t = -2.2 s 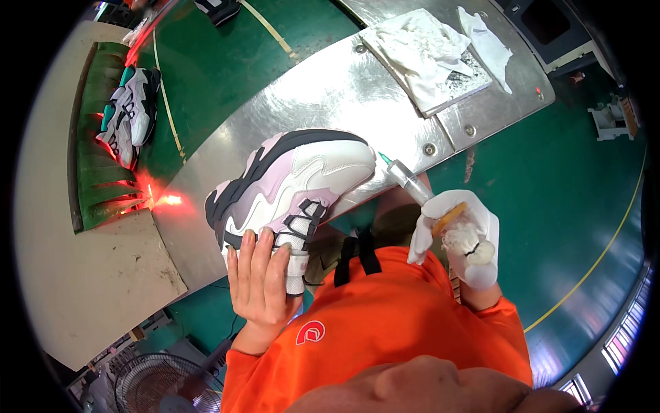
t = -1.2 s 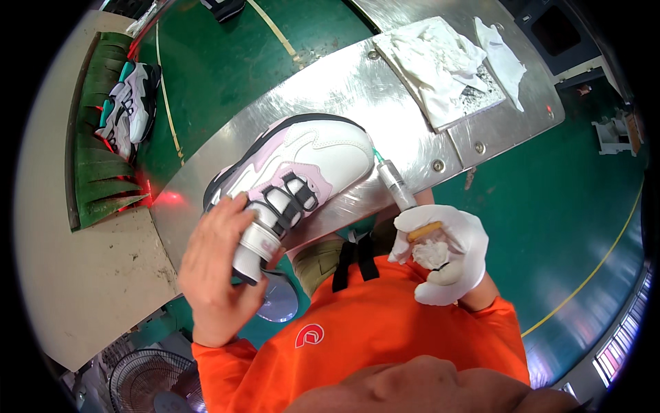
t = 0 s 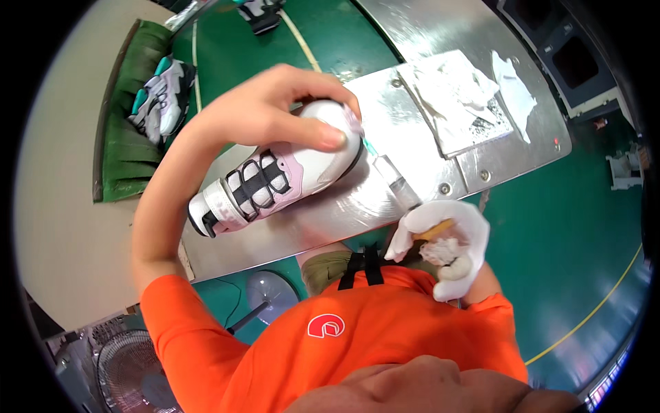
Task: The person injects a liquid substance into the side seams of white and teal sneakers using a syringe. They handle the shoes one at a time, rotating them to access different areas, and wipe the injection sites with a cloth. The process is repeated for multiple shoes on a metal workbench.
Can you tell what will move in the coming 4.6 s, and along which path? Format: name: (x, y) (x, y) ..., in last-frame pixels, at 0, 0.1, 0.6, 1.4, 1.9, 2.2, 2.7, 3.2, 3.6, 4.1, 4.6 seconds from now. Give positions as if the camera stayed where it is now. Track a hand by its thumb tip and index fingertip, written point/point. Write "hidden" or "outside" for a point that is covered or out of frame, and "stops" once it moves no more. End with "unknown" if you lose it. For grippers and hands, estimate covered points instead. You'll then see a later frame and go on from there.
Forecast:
white, lilac and black sneaker: (280, 173) (221, 198) (200, 189) (245, 168) (195, 100) (180, 93) (177, 86) stops
white, lilac and black sneaker: (260, 13) (260, 13) (260, 13) (260, 13) (260, 13) (260, 13) (260, 13) (260, 13) (260, 13) (260, 16) (263, 65)
green-tipped syringe with cloth wad: (398, 186) (334, 159) (200, 140) (415, 74) (430, 131) (436, 129) (411, 146) (391, 134) (418, 123) (456, 138) (438, 117)
left hand: (332, 147)/(343, 118) (222, 140)/(259, 87) (145, 152)/(169, 112) (193, 168)/(210, 166) (165, 139)/(179, 134) (174, 110)/(183, 113) (325, 80)/(328, 83) (390, 86)/(397, 102) (371, 96)/(374, 121) (251, 2)/(225, 6) (247, 88)/(237, 71)
right hand: (429, 295)/(401, 221) (402, 304)/(345, 219) (265, 210)/(218, 159) (381, 133)/(403, 82) (397, 169)/(426, 137) (387, 174)/(415, 138) (381, 214)/(397, 166) (370, 212)/(377, 165) (393, 179)/(420, 133) (408, 196)/(435, 158) (402, 167)/(424, 129)

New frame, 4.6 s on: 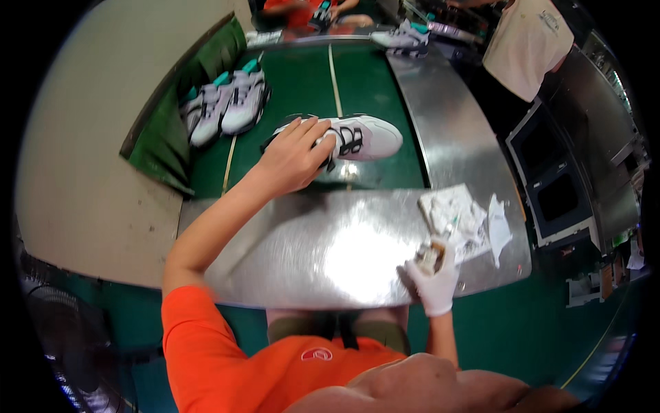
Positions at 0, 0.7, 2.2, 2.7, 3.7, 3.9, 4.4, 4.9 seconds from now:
white, lilac and black sneaker: (338, 140) (305, 277) (331, 275) (327, 275) (334, 274) (336, 263) (353, 233) (326, 239)
green-tipped syringe with cloth wad: (445, 236) (446, 258) (418, 280) (418, 288) (412, 296) (406, 289) (389, 277) (396, 272)
left hand: (322, 154)/(328, 137) (292, 311)/(292, 312) (292, 316)/(299, 310) (290, 316)/(299, 313) (298, 308)/(307, 303) (300, 295)/(307, 278) (298, 262)/(312, 213) (386, 240)/(382, 230)
right hand: (407, 265)/(432, 241) (444, 288)/(444, 266) (477, 317)/(431, 289) (474, 336)/(430, 299) (405, 373)/(412, 315) (393, 364)/(401, 311) (370, 340)/(379, 301) (382, 338)/(390, 290)

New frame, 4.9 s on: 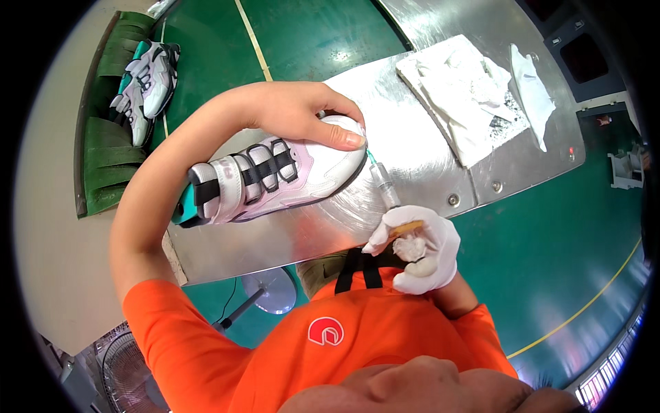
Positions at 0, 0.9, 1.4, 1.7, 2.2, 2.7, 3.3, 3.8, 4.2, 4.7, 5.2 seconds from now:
white, lilac and black sneaker: (273, 176) (223, 185) (247, 182) (247, 181) (247, 176) (218, 90) (171, 67) stops
white, lilac and black sneaker: hidden hidden hidden hidden outside outside outside outside (276, 180) (281, 218) (282, 225)
green-tipped syringe with cloth wad: (387, 187) (177, 161) (224, 154) (242, 153) (258, 150) (438, 94) (443, 119) (440, 108) (469, 125) (389, 224) (366, 221)
left hand: (354, 147)/(356, 128) (128, 168)/(145, 134) (156, 159)/(175, 143) (160, 157)/(179, 143) (162, 155)/(183, 141) (145, 104)/(158, 97) (214, 10)/(197, 23) outside (259, 235)/(258, 234) (269, 274)/(273, 284) (258, 269)/(260, 270)
right hand: (386, 285)/(382, 217) (253, 229)/(208, 161) (264, 190)/(253, 154) (280, 178)/(270, 146) (314, 164)/(286, 143) (420, 155)/(433, 94) (395, 178)/(427, 132) (394, 163)/(423, 121) (436, 183)/(452, 133) (493, 335)/(420, 222) (471, 305)/(397, 220)

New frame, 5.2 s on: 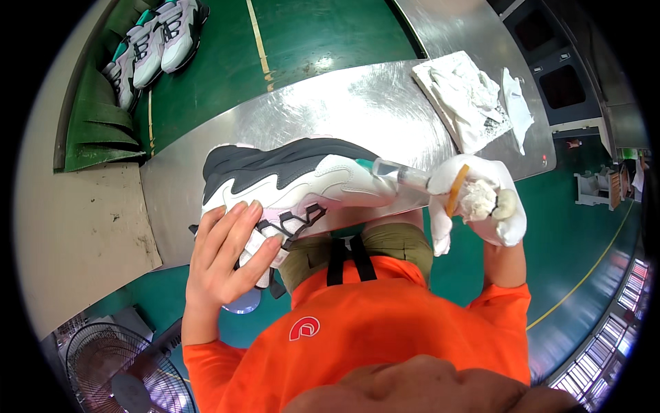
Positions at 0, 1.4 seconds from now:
green-tipped syringe with cloth wad: (408, 177) (442, 191)
left hand: (263, 239)/(273, 235) (283, 249)/(290, 239)
right hand: (506, 235)/(426, 183) (510, 269)/(451, 201)

